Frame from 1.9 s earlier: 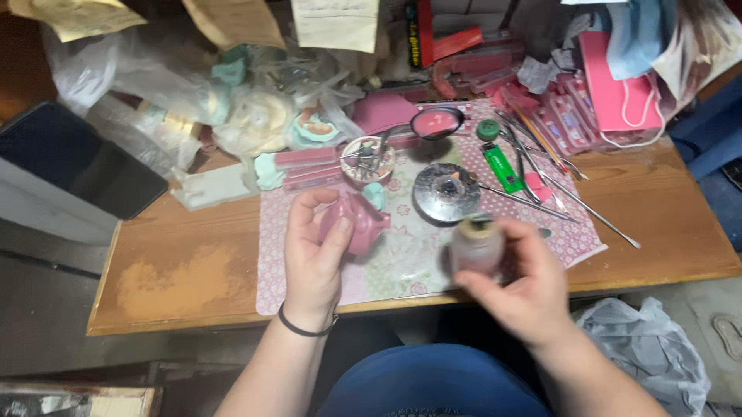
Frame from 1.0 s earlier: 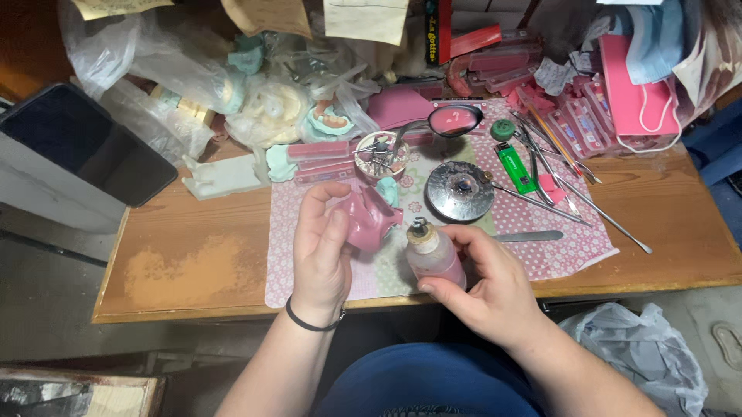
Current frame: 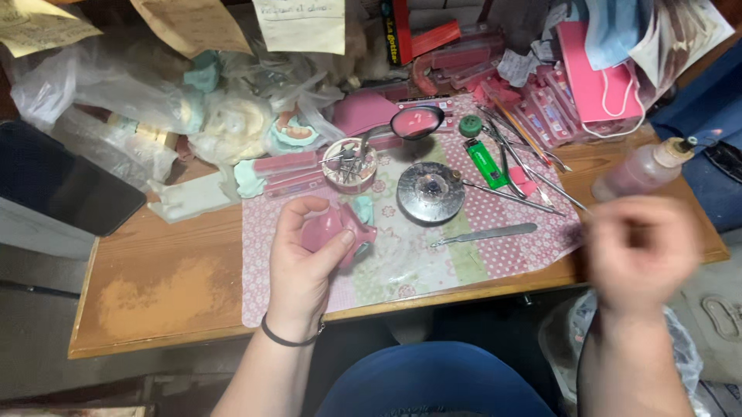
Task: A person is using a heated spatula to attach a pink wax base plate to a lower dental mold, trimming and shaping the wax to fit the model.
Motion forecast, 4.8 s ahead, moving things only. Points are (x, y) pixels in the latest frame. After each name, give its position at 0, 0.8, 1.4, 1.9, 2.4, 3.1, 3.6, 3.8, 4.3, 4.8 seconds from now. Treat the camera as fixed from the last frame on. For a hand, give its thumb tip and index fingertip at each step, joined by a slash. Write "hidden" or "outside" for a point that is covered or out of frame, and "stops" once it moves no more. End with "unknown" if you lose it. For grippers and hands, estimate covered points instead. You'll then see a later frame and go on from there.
flat-handled metal scalpel: (487, 234) (460, 249) (435, 262) (426, 256) (425, 252) (429, 254) (493, 231) (467, 242) (515, 245) (515, 245)
left hand: (353, 234)/(324, 211) (349, 235)/(322, 210) (359, 235)/(325, 203) (356, 238)/(324, 207) (349, 234)/(320, 203) (344, 234)/(313, 203) stops
right hand: (602, 204)/(607, 213) (503, 240)/(486, 225) (431, 258)/(426, 251) (416, 250)/(413, 245) (421, 246)/(416, 241) (416, 248)/(414, 242) (491, 244)/(481, 239) (478, 247)/(460, 243) (371, 262)/(355, 236) (377, 258)/(350, 233)

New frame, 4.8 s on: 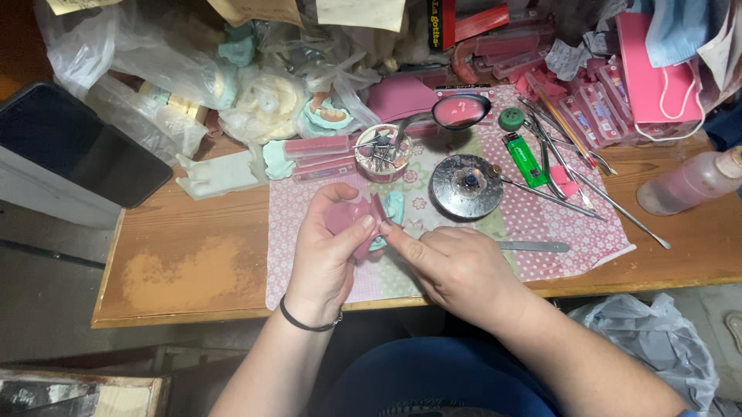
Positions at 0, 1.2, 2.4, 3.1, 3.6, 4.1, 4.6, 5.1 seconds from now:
teal dental mold with pink wax base plate: (363, 219) (402, 248) (412, 244) (437, 246) (435, 254) (398, 211) (395, 211) (391, 210)
plastic alcohol torch bottle: (690, 183) (690, 183) (690, 183) (690, 183) (690, 183) (696, 182) (517, 244) (456, 246)
left hand: (373, 219)/(353, 195) (408, 256)/(383, 193) (403, 238)/(397, 212) (442, 300)/(401, 214) (433, 246)/(437, 210) (392, 201)/(385, 174) (387, 200)/(382, 177) (385, 199)/(379, 178)
right hand: (409, 252)/(384, 225) (440, 266)/(424, 249) (432, 259)/(427, 252) (445, 235)/(447, 196) (442, 253)/(469, 194) (670, 198)/(724, 171) (497, 268)/(535, 213) (443, 270)/(466, 218)

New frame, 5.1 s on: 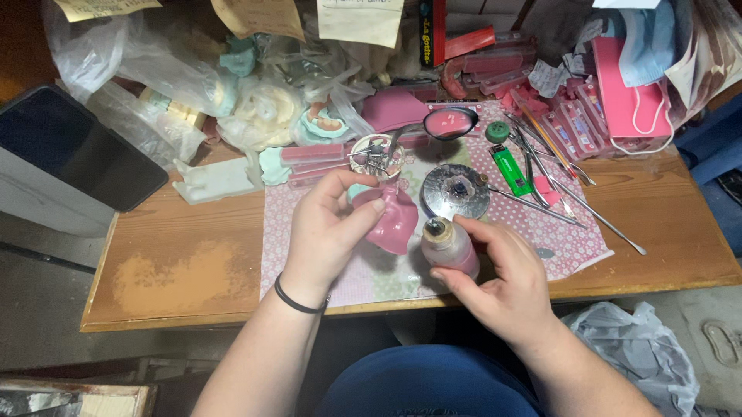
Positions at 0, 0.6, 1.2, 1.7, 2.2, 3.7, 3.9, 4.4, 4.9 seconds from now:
teal dental mold with pink wax base plate: (386, 215) (384, 212) (384, 212) (387, 217) (395, 230) (409, 261) stops
plastic alcohol torch bottle: (449, 250) (439, 276) (435, 282) (453, 249) (509, 228) (658, 191) stops
left hand: (381, 205)/(375, 185) (377, 203)/(365, 178) (377, 205)/(364, 179) (385, 204)/(376, 176) (397, 218)/(390, 192) (421, 265)/(423, 232) (425, 268)/(427, 236) (407, 260)/(416, 226) (424, 263)/(420, 208)
right hand: (436, 273)/(458, 224) (434, 299)/(441, 248) (431, 306)/(434, 254) (443, 263)/(456, 220) (499, 245)/(525, 200) (423, 271)/(432, 241) (420, 279)/(435, 245) (435, 274)/(441, 241) (435, 262)/(446, 231)

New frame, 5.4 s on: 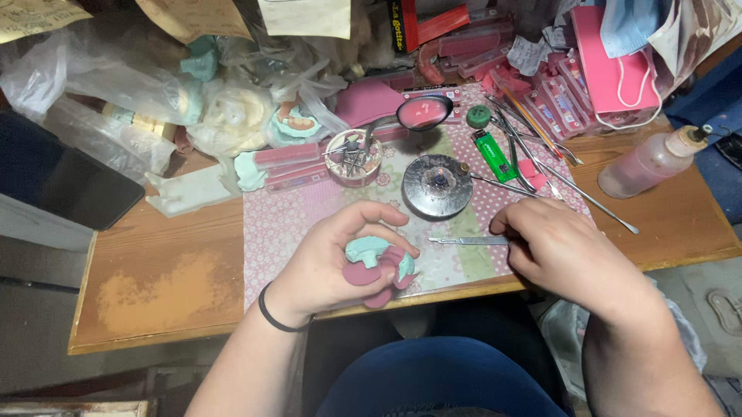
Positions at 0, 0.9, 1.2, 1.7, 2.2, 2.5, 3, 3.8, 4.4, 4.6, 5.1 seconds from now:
teal dental mold with pink wax base plate: (378, 266) (374, 252) (376, 252) (375, 252) (375, 252) (375, 251) (375, 251) (375, 252) (375, 254) (373, 253) (368, 242)
flat-handled metal scalpel: (481, 240) (496, 254) (455, 269) (460, 278) (460, 278) (444, 284) (443, 284) (452, 275) (467, 254) (495, 258) (502, 248)
left hand: (398, 269)/(402, 227) (388, 254)/(383, 210) (386, 256)/(383, 218) (388, 255)/(384, 220) (386, 254)/(385, 218) (388, 256)/(387, 220) (391, 253)/(390, 223) (393, 252)/(393, 221) (386, 255)/(389, 224) (389, 250)/(388, 221) (378, 229)/(368, 196)
right hand: (521, 248)/(502, 235) (472, 256)/(474, 232) (438, 274)/(435, 260) (439, 271)/(440, 261) (434, 277)/(434, 266) (426, 280)/(423, 278) (424, 277)/(422, 275) (427, 267)/(433, 271) (439, 251)/(442, 246) (467, 247)/(446, 238) (520, 234)/(507, 233)

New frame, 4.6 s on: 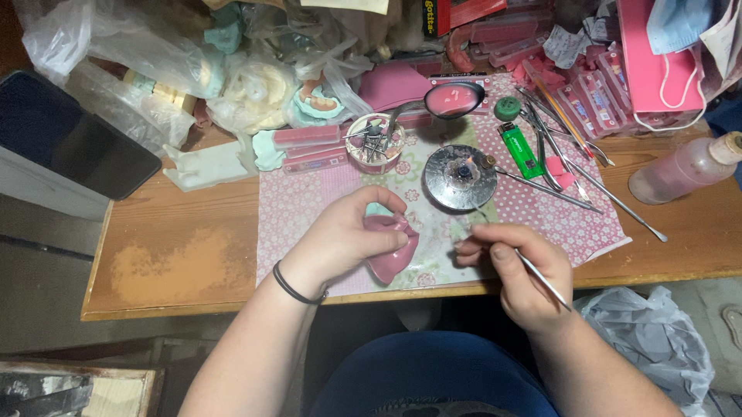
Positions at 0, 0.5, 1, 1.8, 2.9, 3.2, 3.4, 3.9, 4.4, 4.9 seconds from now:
teal dental mold with pink wax base plate: (390, 243) (387, 231) (389, 232) (388, 227) (386, 225) (387, 225) (388, 225) (395, 237) stops
plastic alcohol torch bottle: (682, 171) (682, 171) (682, 171) (466, 251) (454, 276) (439, 295) (452, 286) (579, 212) (700, 171) (700, 171)
flat-handled metal scalpel: (522, 257) (535, 248) (549, 239) stops
left hand: (407, 241)/(407, 211) (399, 219)/(390, 184) (394, 215)/(387, 181) (377, 194)/(386, 172) (369, 187)/(379, 167) (372, 189)/(378, 167) (371, 189)/(379, 167) (406, 230)/(393, 176) (406, 234)/(397, 188) (412, 237)/(404, 180)
right hand: (491, 243)/(469, 233) (544, 234)/(531, 232) (665, 201)/(694, 226) (450, 283)/(480, 223) (446, 304)/(456, 249) (432, 324)/(435, 266) (446, 308)/(451, 257) (538, 221)/(592, 183) (699, 182)/outside (420, 243)/(423, 209)

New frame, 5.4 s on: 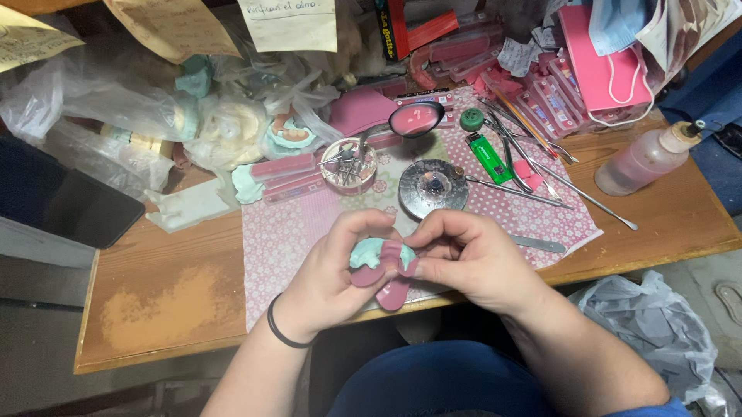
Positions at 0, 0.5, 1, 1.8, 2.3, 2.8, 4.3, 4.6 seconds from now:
teal dental mold with pink wax base plate: (384, 266) (386, 274) (384, 274) (393, 270) (388, 260) (391, 252) (423, 244) (419, 243)
left hand: (396, 273)/(386, 220) (398, 279)/(390, 224) (395, 269)/(379, 201) (366, 243)/(383, 201) (402, 294)/(394, 272) (401, 289)/(399, 271) (408, 289)/(398, 221) (420, 256)/(411, 220)
right hand: (411, 273)/(410, 247) (417, 267)/(418, 251) (435, 250)/(424, 238) (414, 286)/(406, 263) (407, 276)/(397, 264) (404, 269)/(397, 264) (450, 234)/(441, 210) (446, 251)/(436, 216)

